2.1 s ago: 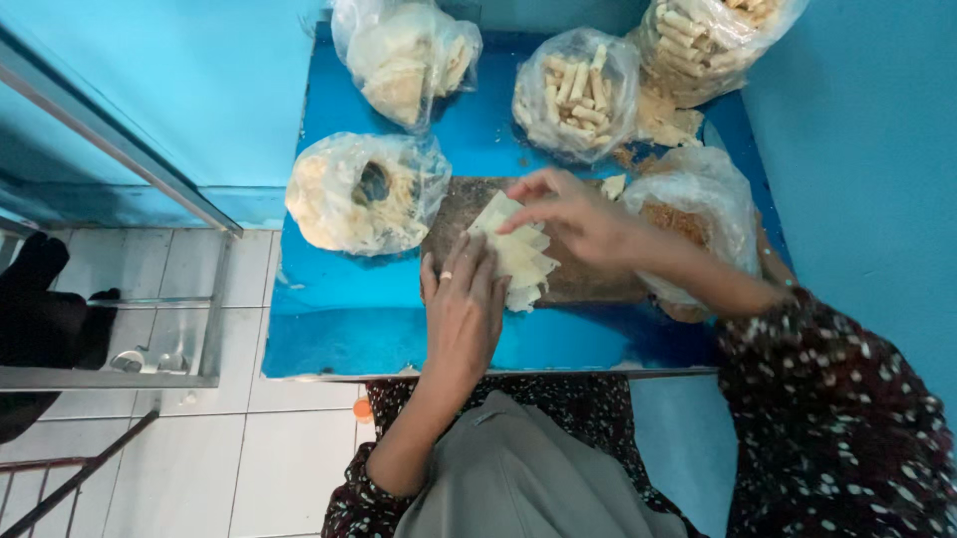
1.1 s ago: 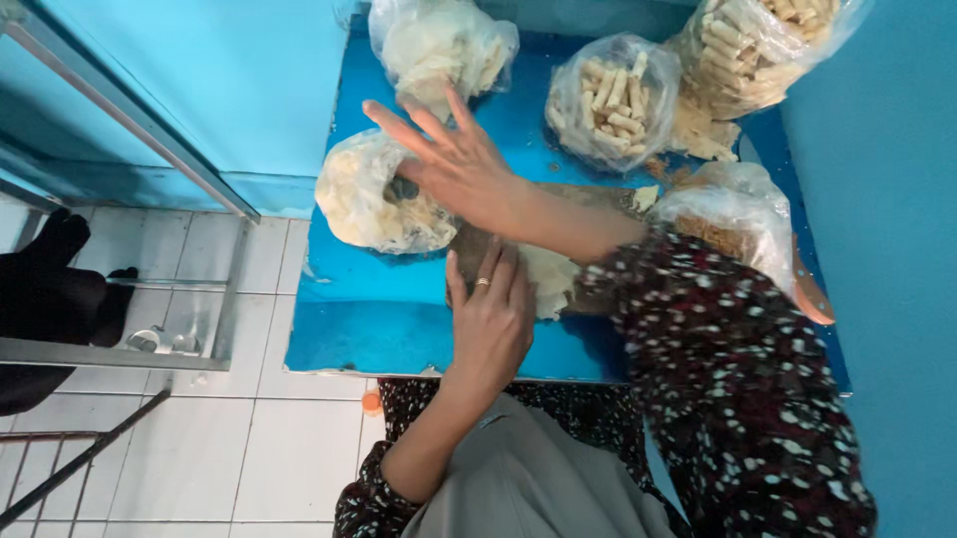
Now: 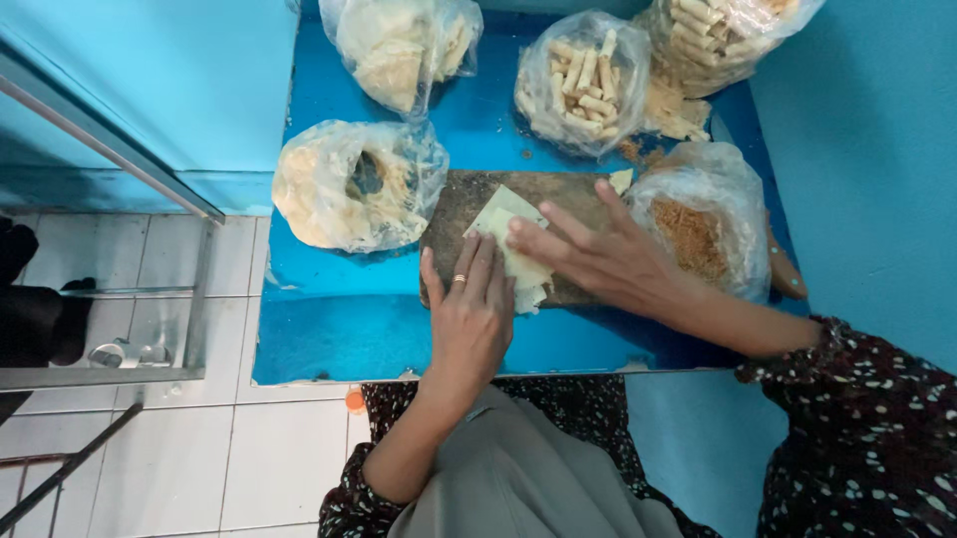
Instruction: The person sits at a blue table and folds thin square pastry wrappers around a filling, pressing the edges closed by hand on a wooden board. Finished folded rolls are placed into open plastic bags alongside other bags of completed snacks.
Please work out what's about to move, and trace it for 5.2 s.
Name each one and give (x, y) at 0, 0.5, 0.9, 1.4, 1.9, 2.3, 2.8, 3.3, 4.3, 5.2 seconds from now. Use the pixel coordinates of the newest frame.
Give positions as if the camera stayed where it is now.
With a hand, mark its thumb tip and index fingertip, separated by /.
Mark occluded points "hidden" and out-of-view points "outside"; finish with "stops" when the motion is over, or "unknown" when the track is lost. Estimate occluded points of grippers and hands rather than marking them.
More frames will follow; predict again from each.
left hand: (507, 282)/(494, 254) (512, 287)/(496, 257) (513, 290)/(497, 259) (514, 295)/(503, 261) (514, 315)/(504, 308) (505, 311)/(487, 313) (501, 316)/(497, 317) (494, 309)/(489, 308) (526, 307)/(532, 291) (514, 320)/(521, 312)
right hand: (562, 250)/(513, 236) (554, 197)/(501, 175) (547, 267)/(505, 254) (643, 175)/(621, 125) (721, 247)/(705, 203) (712, 273)/(726, 231) (718, 262)/(756, 212) (537, 324)/(519, 291) (575, 311)/(587, 259) (571, 305)/(595, 263)

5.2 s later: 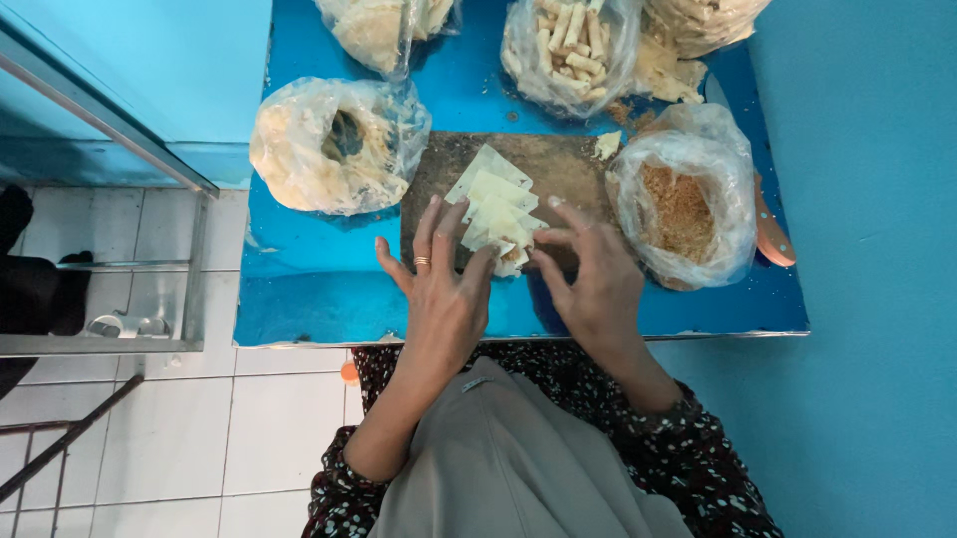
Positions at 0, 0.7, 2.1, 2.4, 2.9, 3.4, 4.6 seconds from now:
thin pastry wrapper for a small roll: (510, 259) (512, 258) (510, 244) (505, 240) stops
left hand: (484, 267)/(490, 259) (492, 273)/(491, 256) (499, 263)/(493, 255) (496, 246)/(494, 243) (503, 245)/(493, 239) (504, 246)/(494, 245) (498, 233)/(490, 229)
right hand: (539, 252)/(560, 207) (535, 252)/(546, 208) (522, 245)/(520, 216) (518, 251)/(521, 222) (518, 239)/(521, 209) (538, 226)/(544, 190) (516, 233)/(520, 203)

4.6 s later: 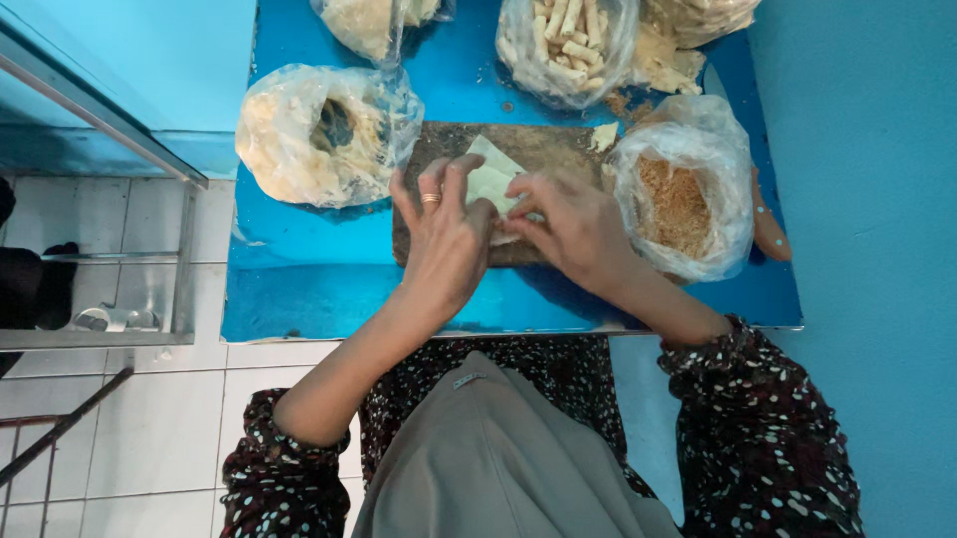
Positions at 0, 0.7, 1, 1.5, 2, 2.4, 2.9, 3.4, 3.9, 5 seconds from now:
thin pastry wrapper for a small roll: (502, 227) (502, 220) (505, 212) (500, 215) (500, 216) (504, 204) (496, 196) (493, 190) (565, 96) (522, 268)
left hand: (491, 225)/(483, 220) (495, 227)/(492, 219) (493, 230)/(484, 211) (490, 226)/(490, 205) (491, 222)/(481, 220) (492, 215)/(484, 215) (489, 233)/(468, 155) (483, 232)/(447, 156) (480, 234)/(465, 178) (509, 275)/(502, 262)
right hand: (509, 225)/(514, 194) (507, 222)/(515, 205) (509, 212)/(515, 197) (509, 225)/(516, 211) (506, 226)/(514, 208) (506, 205)/(512, 189) (497, 184)/(503, 171) (486, 204)/(470, 168) (571, 92)/(549, 74) (523, 284)/(497, 227)

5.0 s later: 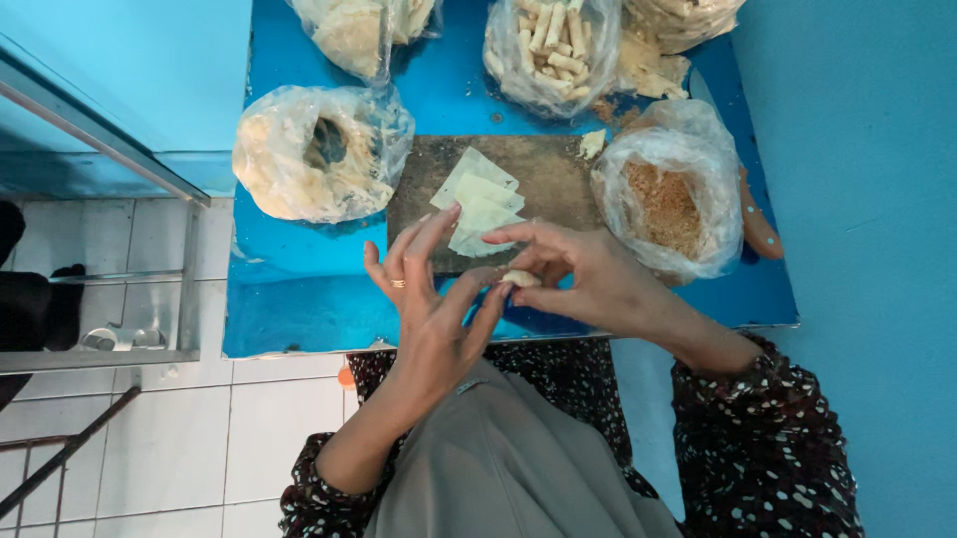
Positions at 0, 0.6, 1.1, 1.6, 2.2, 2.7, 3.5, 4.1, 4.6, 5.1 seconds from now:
thin pastry wrapper for a small roll: (519, 279) (569, 62) stops
thin pastry wrapper for a small roll: (483, 233) (483, 233) (483, 233) (483, 233) (501, 244) (507, 240) (503, 240) (501, 232) (502, 224) (500, 218)
left hand: (505, 289)/(497, 277) (464, 264)/(460, 257) (463, 257)/(446, 248) (458, 250)/(448, 243) (468, 249)/(462, 244) (477, 241)/(483, 218) (476, 241)/(476, 232) (477, 228)/(471, 224) stops
right hand: (519, 298)/(492, 243) (650, 151)/(655, 105) (663, 228)/(675, 185) (492, 242)/(501, 216) (529, 230)/(531, 186) (519, 229)/(528, 189) (512, 267)/(503, 225) (493, 232)/(494, 210) (497, 222)/(502, 199) (497, 222)/(503, 200)

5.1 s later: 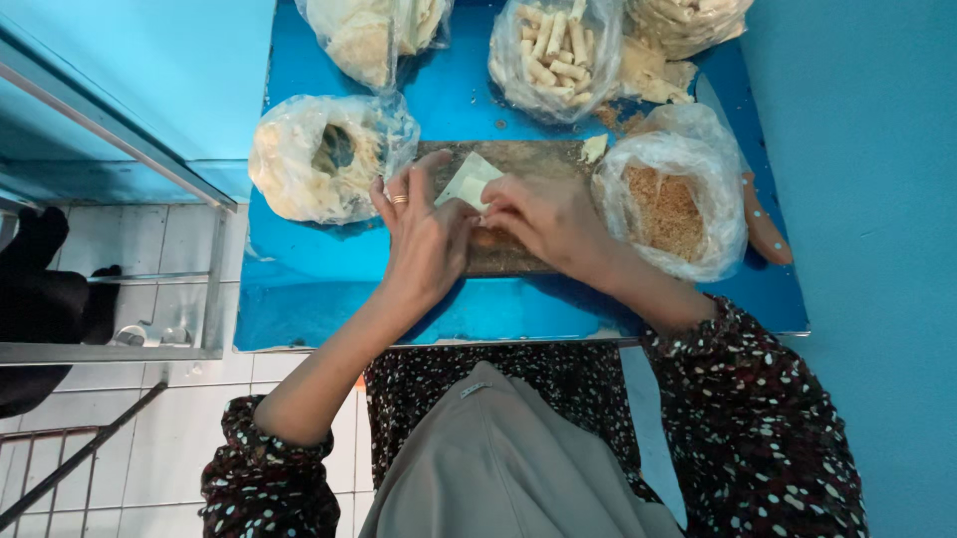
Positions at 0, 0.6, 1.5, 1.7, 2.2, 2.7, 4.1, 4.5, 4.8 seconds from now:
thin pastry wrapper for a small roll: (483, 215) (482, 212) (477, 210) (478, 210) (481, 211) (484, 209) (469, 194) stops
left hand: (471, 224)/(467, 221) (459, 239)/(471, 222) (466, 226)/(466, 220) (469, 227)/(466, 219) (475, 218)/(462, 219) (477, 232)/(466, 215) (464, 202)/(458, 186) (467, 209)/(458, 203) (465, 204)/(456, 199)
right hand: (488, 221)/(493, 201) (506, 208)/(496, 185) (515, 227)/(504, 212) (501, 205)/(500, 183) (503, 215)/(495, 192) (498, 221)/(492, 195) (475, 203)/(478, 172) (480, 205)/(484, 176) (490, 210)/(484, 173)

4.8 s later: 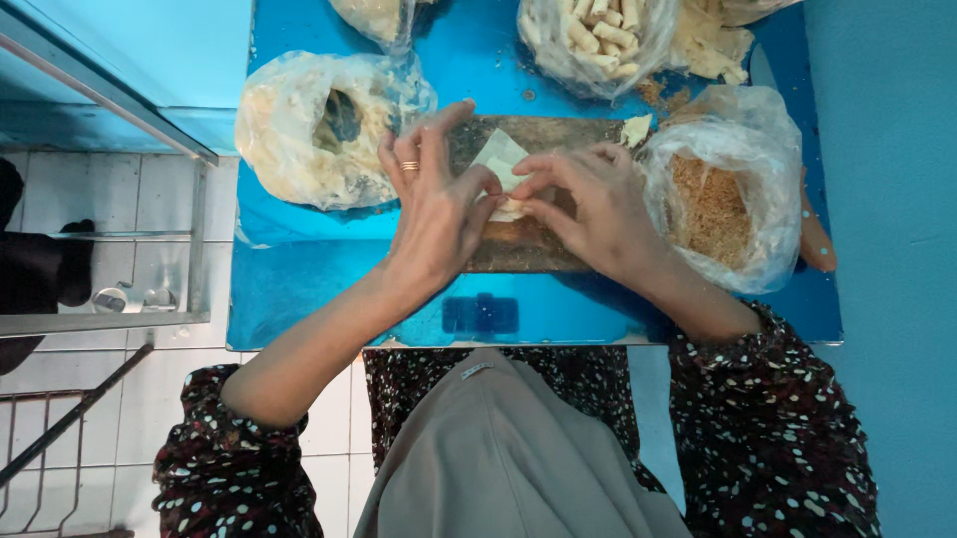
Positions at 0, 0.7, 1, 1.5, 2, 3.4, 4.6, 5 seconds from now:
thin pastry wrapper for a small roll: (508, 202) (518, 193) (516, 194) (499, 195) (500, 173) hidden outside outside
left hand: (496, 203)/(486, 197) (501, 197)/(487, 189) (500, 195)/(481, 188) (496, 203)/(480, 193) (481, 212)/(481, 145) (481, 221)/(492, 198) (471, 221)/(457, 209) (466, 209)/(457, 202)
right hand: (525, 212)/(522, 170) (532, 212)/(529, 203) (554, 222)/(545, 208) (511, 195)/(520, 165) (504, 182)/(506, 164) outside (610, 191)/(631, 160) (503, 227)/(489, 197)

